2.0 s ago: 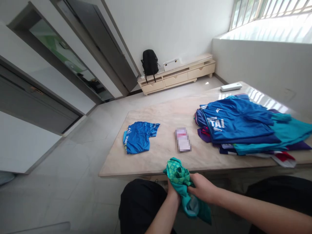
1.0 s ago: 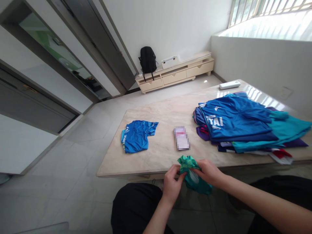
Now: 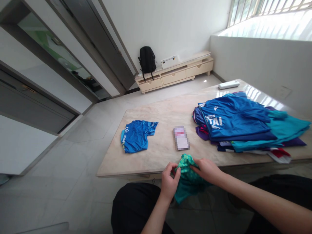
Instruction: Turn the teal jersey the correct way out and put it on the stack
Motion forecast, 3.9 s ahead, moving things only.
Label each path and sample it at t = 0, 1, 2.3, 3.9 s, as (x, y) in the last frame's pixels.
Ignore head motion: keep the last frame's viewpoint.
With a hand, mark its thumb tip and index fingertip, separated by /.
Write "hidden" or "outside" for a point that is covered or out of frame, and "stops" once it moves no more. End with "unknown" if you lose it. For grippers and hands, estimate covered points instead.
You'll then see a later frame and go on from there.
teal jersey: (187, 178) (190, 191) (183, 179) (225, 188)
left hand: (179, 168)/(179, 170) (191, 191)/(190, 190) (143, 171)/(143, 168) (219, 196)/(221, 197)
right hand: (191, 166)/(195, 167) (200, 202)/(196, 194) (217, 160)/(221, 160) (217, 163)/(214, 161)

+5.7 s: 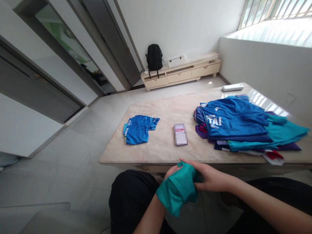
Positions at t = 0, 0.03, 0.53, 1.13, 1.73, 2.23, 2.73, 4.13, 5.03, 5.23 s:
teal jersey: (178, 187) (179, 189) (193, 175) (177, 173) (182, 182) (187, 204) (193, 203) (182, 178) (185, 173) (190, 174)
left hand: (186, 166)/(188, 169) (186, 168)/(188, 171) (182, 170)/(182, 157) (152, 155)/(151, 153) (170, 171)/(171, 171) (190, 195)/(195, 189) (192, 188)/(196, 181) (161, 170)/(161, 170) (151, 163)/(155, 161) (155, 165)/(159, 159)
right hand: (195, 187)/(181, 162) (195, 187)/(183, 168) (200, 167)/(196, 166) (204, 178)/(201, 173) (200, 182)/(196, 176) (204, 210)/(178, 180) (201, 197)/(194, 190) (208, 162)/(208, 161) (205, 156)/(206, 154) (214, 156)/(211, 155)

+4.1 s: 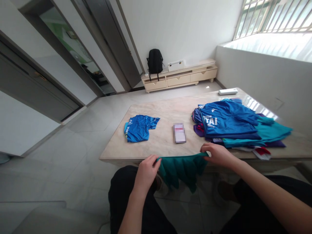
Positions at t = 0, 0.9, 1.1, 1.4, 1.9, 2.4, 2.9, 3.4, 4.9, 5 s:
teal jersey: (181, 170) (184, 164) (188, 163) (194, 165) (178, 172) (184, 169) (184, 168) (185, 170) (189, 176) (190, 176)
left hand: (163, 161)/(162, 162) (154, 155)/(156, 154) (157, 157)/(160, 152) (157, 162)/(164, 158) (149, 158)/(155, 159) (164, 164)/(163, 151) (164, 161)/(162, 161) (154, 155)/(156, 155) (185, 160)/(185, 161) (188, 162)/(188, 164)
right hand: (205, 156)/(205, 156) (202, 148)/(203, 147) (209, 148)/(207, 146) (208, 145)/(204, 144) (203, 156)/(204, 157) (203, 148)/(204, 146) (204, 143)/(205, 143) (202, 160)/(202, 158) (198, 173)/(196, 174) (197, 172)/(194, 173)

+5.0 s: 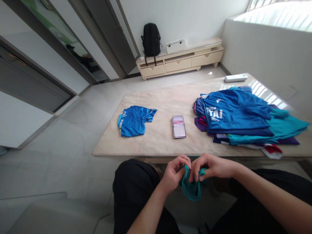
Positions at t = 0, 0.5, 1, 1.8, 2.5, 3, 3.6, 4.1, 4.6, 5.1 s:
teal jersey: (192, 185) (194, 179) (196, 177) (197, 170) (199, 166) stops
left hand: (189, 168)/(189, 169) (193, 164)/(188, 161) (195, 166)/(189, 162) (190, 166)/(189, 159) (198, 170)/(198, 159) (194, 167)/(191, 164) (191, 168)/(192, 170) (194, 170)/(190, 172) (193, 170)/(186, 170) (193, 173)/(193, 174)
right hand: (201, 183)/(197, 182) (195, 172)/(193, 165) (193, 170)/(193, 166) (194, 156)/(195, 154) (196, 150)/(197, 148) (196, 150)/(197, 148) (196, 149)/(197, 147) stops

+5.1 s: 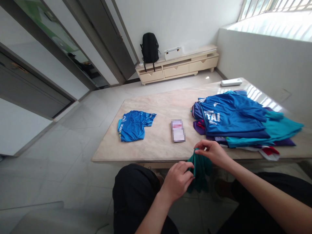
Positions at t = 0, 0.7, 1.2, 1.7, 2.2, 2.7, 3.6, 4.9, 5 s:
teal jersey: (200, 171) (200, 170) (193, 169) (186, 174) (188, 204) (206, 141) (207, 141) (235, 111) (235, 116)
left hand: (193, 177)/(193, 178) (195, 176)/(195, 177) (185, 168)/(186, 168) (167, 177)/(167, 180) (143, 213)/(143, 225) (193, 29)/(193, 21) (206, 161)/(203, 162) (224, 83)/(229, 77) (230, 95)/(234, 87)
right hand: (195, 151)/(195, 150) (195, 150)/(196, 149) (197, 148)/(196, 148) (199, 168)/(196, 165) (215, 215)/(202, 220) outside (213, 147)/(210, 139) (255, 71)/(258, 64) (251, 74)/(254, 66)

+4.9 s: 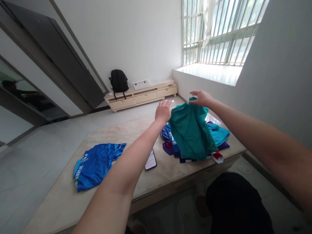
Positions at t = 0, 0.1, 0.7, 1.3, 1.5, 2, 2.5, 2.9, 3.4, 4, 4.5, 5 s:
blue jersey with light blue trim: (97, 165) (97, 165) (97, 165) (83, 176) (85, 174) (71, 189) (148, 206) (147, 196) (133, 211) (144, 208) (157, 204) (155, 206)
left hand: (173, 113)/(176, 108) (180, 121)/(181, 114) (101, 181)/(95, 177) (98, 185)/(99, 185) (98, 186)/(99, 187) (113, 180)/(116, 180) outside (159, 207)/(164, 198) (134, 177)/(149, 179) (150, 180)/(152, 173) (146, 167)/(148, 159) (142, 172)/(146, 164)
right hand: (189, 104)/(190, 99) (189, 104)/(190, 99) (185, 131)/(185, 128) (172, 156)/(169, 155) (168, 158)/(166, 157) (160, 168)/(156, 171) (154, 191)/(154, 194) (153, 196)/(152, 191) (152, 212)/(153, 217) (152, 199)/(162, 203) (158, 201)/(166, 202) (156, 203)/(165, 204)

